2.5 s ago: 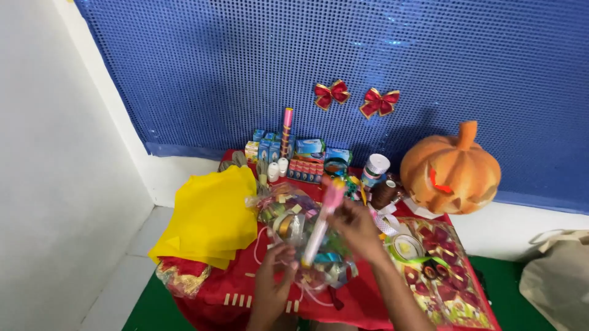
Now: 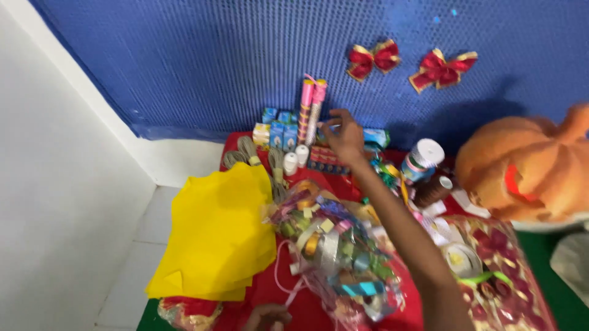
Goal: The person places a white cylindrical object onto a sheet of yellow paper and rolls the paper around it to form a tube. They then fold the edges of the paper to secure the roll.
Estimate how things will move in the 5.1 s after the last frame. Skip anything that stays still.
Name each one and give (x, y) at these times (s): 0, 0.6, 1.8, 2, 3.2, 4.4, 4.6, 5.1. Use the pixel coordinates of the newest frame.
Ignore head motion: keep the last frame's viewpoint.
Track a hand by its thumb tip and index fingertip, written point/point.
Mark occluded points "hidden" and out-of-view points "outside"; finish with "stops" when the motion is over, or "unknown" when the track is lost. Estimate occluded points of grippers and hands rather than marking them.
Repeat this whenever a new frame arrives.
clear plastic bag of ribbons: (339, 253) (337, 254) (348, 234) (342, 229) (348, 225) (356, 217) stops
left hand: (280, 320)/(283, 310) (316, 266)/(285, 233) (389, 305)/(366, 266) (384, 302)/(373, 284) (378, 292)/(383, 284) (301, 232)/(309, 196) (300, 226)/(308, 198) (302, 219)/(303, 202)
right hand: (320, 123)/(331, 113) (366, 249)/(366, 219) (411, 308)/(415, 284) (385, 312)/(395, 276) (392, 272)/(386, 240) (422, 232)/(432, 235) (402, 251)/(400, 240) (402, 232)/(406, 228)

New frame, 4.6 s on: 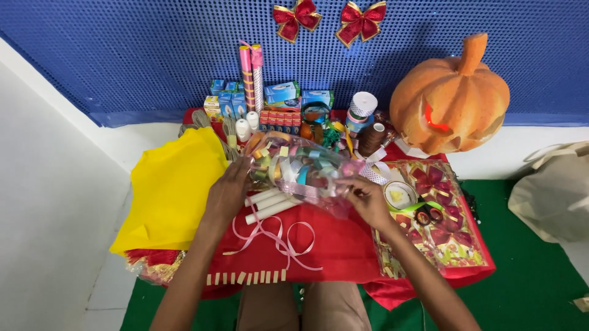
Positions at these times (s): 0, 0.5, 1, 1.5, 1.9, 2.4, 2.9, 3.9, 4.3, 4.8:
clear plastic bag of ribbons: (298, 170) (299, 168) (308, 156) (312, 150) (314, 145) (307, 151) stops
loose pink ribbon: (279, 239) (279, 239) (279, 239) (279, 239) (279, 239) (279, 239) (289, 244) (329, 210) (431, 155) (434, 192)
white candle: (272, 211) (272, 211) (272, 211) (281, 217) (292, 212) stops
white candle: (271, 200) (271, 200) (271, 200) (271, 200) (286, 196) (281, 199) (279, 202) (294, 198) stops
white candle: (262, 196) (262, 196) (262, 196) (262, 196) (273, 194) (278, 191) (268, 197) (282, 192) stops
left hand: (247, 183)/(251, 156) (249, 177)/(248, 161) (262, 175)/(258, 156) (268, 170)/(259, 152) (268, 159)/(260, 144) (274, 181)/(271, 166) (268, 245)/(284, 237) (319, 197)/(314, 181) (358, 192)/(352, 172) (330, 205)/(327, 194)
right hand: (337, 192)/(334, 182) (330, 171)/(333, 167) (320, 217)/(315, 212) (312, 213)/(312, 206) (303, 202)/(292, 189) (295, 200)/(285, 180) (293, 205)/(284, 194) (327, 208)/(327, 202) (440, 162)/(442, 156) (431, 183)/(426, 179)

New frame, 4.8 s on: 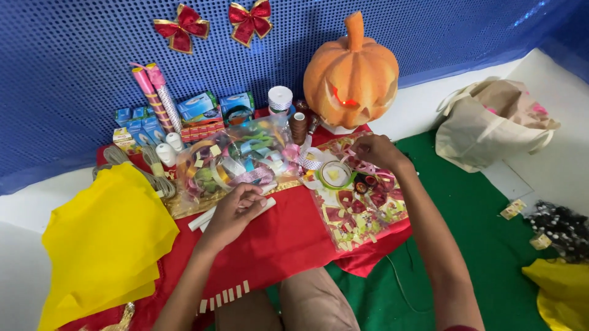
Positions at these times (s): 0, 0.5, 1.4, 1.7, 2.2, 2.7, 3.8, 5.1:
yellow paper sheet: (109, 234) (109, 234) (115, 226) (110, 224) (99, 227) (125, 209) (207, 249) (366, 202)
white candle: (253, 212) (253, 212) (253, 212) (253, 212) (253, 212) (253, 212) (253, 212) (237, 216)
white candle: (207, 225) (207, 225) (207, 225) (207, 225) (207, 225) (207, 225) (207, 225) (227, 205)
left hand: (266, 203)/(263, 193) (215, 224)/(212, 215) (63, 242)/(60, 253) (55, 250)/(30, 255) (9, 238)/(16, 242) (79, 212)/(87, 196) (160, 238)/(173, 211) (242, 227)/(246, 216)
right hand: (357, 153)/(352, 152) (360, 146)/(354, 147) (262, 224)/(253, 214) (269, 226)/(259, 217) (265, 233)/(254, 224) (197, 227)/(187, 221) (265, 327)/(275, 313) (384, 162)/(380, 161)

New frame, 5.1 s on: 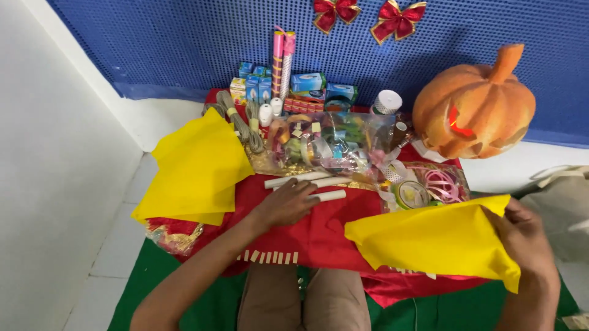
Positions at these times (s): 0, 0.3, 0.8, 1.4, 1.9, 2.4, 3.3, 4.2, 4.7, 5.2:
yellow paper sheet: (437, 239) (433, 232) (324, 201) (316, 210) (323, 222) (330, 228) (327, 233) (307, 205) (304, 205) (301, 205)
white candle: (318, 197) (304, 189) hidden hidden (302, 170) (302, 170) (307, 179) (327, 212) (310, 225) (305, 234)
white candle: (322, 183) (313, 181) hidden hidden (317, 160) (317, 160) (317, 160) hidden hidden hidden
white candle: (296, 179) (298, 174) hidden hidden (294, 160) (294, 160) (294, 160) hidden hidden hidden
left hand: (311, 208)/(318, 201) (301, 201)/(309, 198) (292, 183)/(294, 182) (283, 189)/(275, 177) (281, 200)/(275, 184) (289, 206)/(285, 188) (291, 210)/(292, 198) (281, 194)/(271, 174) (277, 192)/(266, 172) (264, 197)/(262, 179)
right hand: (484, 208)/(479, 205) (475, 199)/(470, 199) (384, 180)/(377, 187) (354, 198)/(352, 198) (361, 211)/(361, 208) (373, 217)/(378, 187) (304, 181)/(303, 173) (312, 235)/(308, 224) (306, 244)/(300, 233) (305, 249)/(300, 238)

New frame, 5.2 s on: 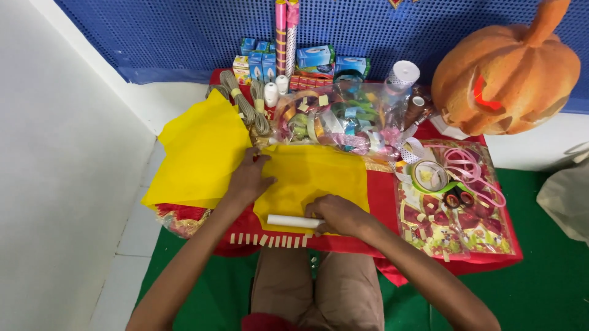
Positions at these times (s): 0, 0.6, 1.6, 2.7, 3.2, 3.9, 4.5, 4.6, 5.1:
white candle: (306, 222) (315, 226) (315, 228) (323, 226) (324, 227) (326, 226) (319, 224) stops
left hand: (273, 179)/(270, 160) (299, 233)/(306, 219) (303, 237)/(310, 226) (310, 230)/(309, 228) (310, 232)/(308, 227) (309, 229)/(307, 229) (310, 222)/(310, 217) (310, 222)/(309, 217) (310, 217)/(310, 212)

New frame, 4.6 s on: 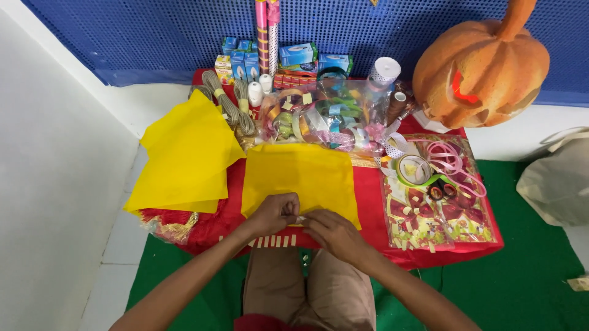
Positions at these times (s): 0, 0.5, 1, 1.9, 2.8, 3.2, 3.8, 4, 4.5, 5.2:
left hand: (297, 220)/(296, 215) (297, 215)/(297, 210) (277, 232)/(274, 221) (268, 218)/(273, 217) (269, 218)/(274, 221) (266, 218)/(272, 221) (269, 217)/(271, 222) (268, 216)/(271, 222) (267, 213)/(269, 219) (277, 238)/(290, 224)
right hand: (305, 230)/(303, 224) (306, 231)/(302, 225) (304, 229)/(301, 224) (306, 225)/(302, 221) (333, 224)/(337, 224) (334, 222)/(332, 221) (338, 221)/(330, 221) (339, 220)/(333, 224) (342, 221)/(330, 223) (335, 228)/(329, 219)

